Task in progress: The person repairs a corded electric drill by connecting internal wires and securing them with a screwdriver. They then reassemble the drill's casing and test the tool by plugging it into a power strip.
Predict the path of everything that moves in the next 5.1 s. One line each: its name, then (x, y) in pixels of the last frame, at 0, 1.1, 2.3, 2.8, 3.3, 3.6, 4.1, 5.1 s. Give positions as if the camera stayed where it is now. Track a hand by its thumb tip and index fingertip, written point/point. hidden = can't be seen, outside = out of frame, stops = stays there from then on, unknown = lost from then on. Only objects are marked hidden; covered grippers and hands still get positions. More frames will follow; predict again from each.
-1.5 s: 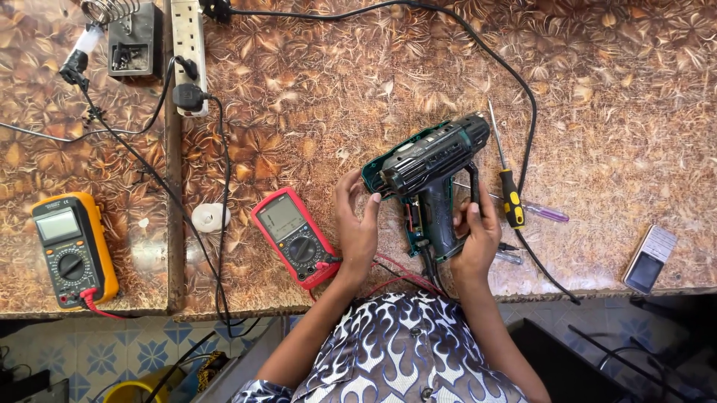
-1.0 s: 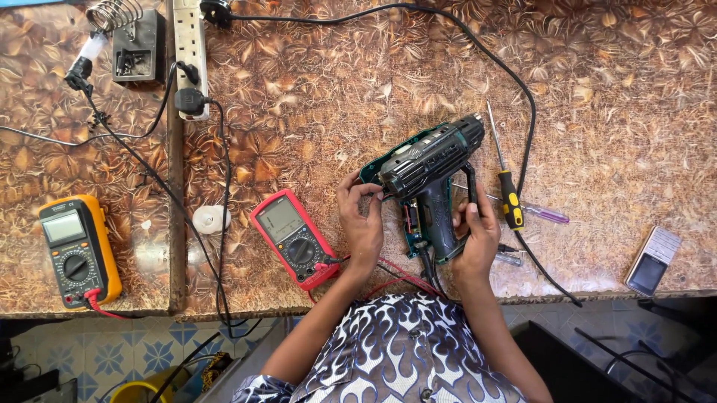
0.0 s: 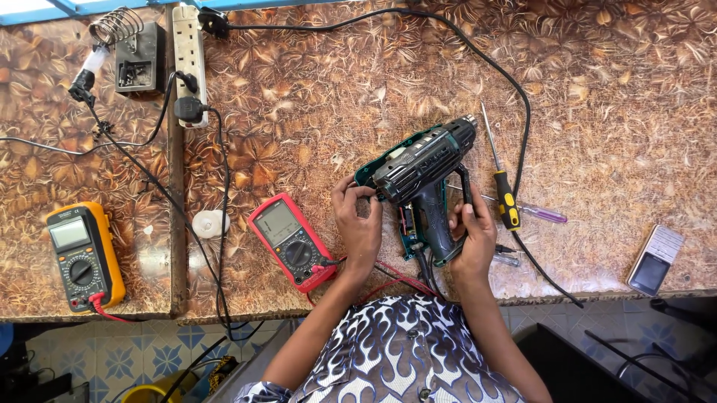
left hand: (373, 198)/(374, 193) (374, 198)/(371, 194) (374, 199)/(372, 198) (375, 198)/(373, 199) (370, 195)/(363, 189) (370, 195)/(361, 166) (368, 190)/(361, 176) (364, 186)/(365, 173)

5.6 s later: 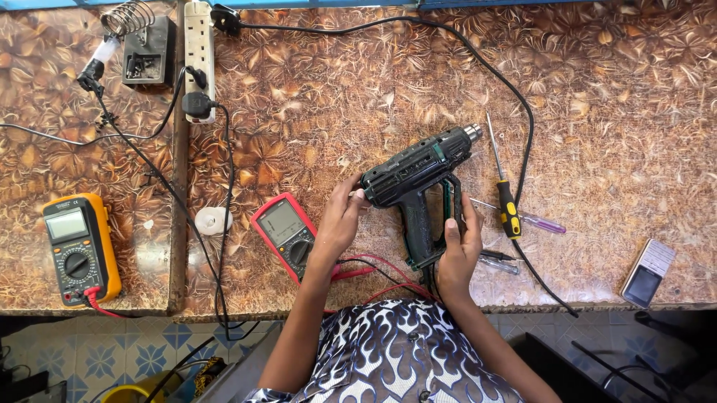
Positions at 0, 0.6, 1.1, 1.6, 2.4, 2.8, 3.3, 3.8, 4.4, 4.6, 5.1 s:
black and green corded power tool (drill / heat gun): (414, 177) (412, 177) (411, 176) (411, 175) (411, 178) (411, 185) (421, 194) (433, 215) (414, 201) (388, 183) (382, 180)
left hand: (358, 195)/(359, 177) (374, 195)/(359, 169) (375, 196)/(359, 170) (381, 198)/(361, 174) (377, 200)/(363, 175) (377, 206)/(364, 177) (384, 217)/(367, 193) (409, 261)/(389, 212) (386, 231)/(375, 202) (361, 210)/(358, 191) (355, 202)/(355, 189)
right hand: (453, 220)/(467, 193) (442, 222)/(456, 190) (444, 221)/(453, 191) (446, 220)/(454, 189) (442, 221)/(458, 180) (450, 204)/(452, 190) (460, 218)/(458, 195) (473, 226)/(455, 208) (455, 218)/(434, 215) (427, 259)/(408, 235) (416, 259)/(406, 238)

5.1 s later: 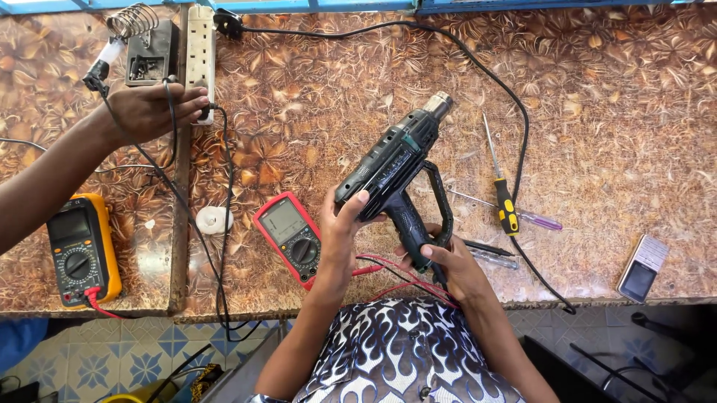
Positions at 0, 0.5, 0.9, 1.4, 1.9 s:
black and green corded power tool (drill / heat gun): (389, 175) (399, 195) (389, 205) (406, 224) (407, 205)
left hand: (364, 195)/(361, 184) (379, 232)/(370, 195) (380, 223)/(374, 202) (405, 254)/(395, 229) (404, 213)/(393, 199)
right hand: (423, 252)/(412, 233) (435, 270)/(424, 243) (436, 285)/(430, 256) (417, 233)/(415, 206) (408, 195)/(410, 179)

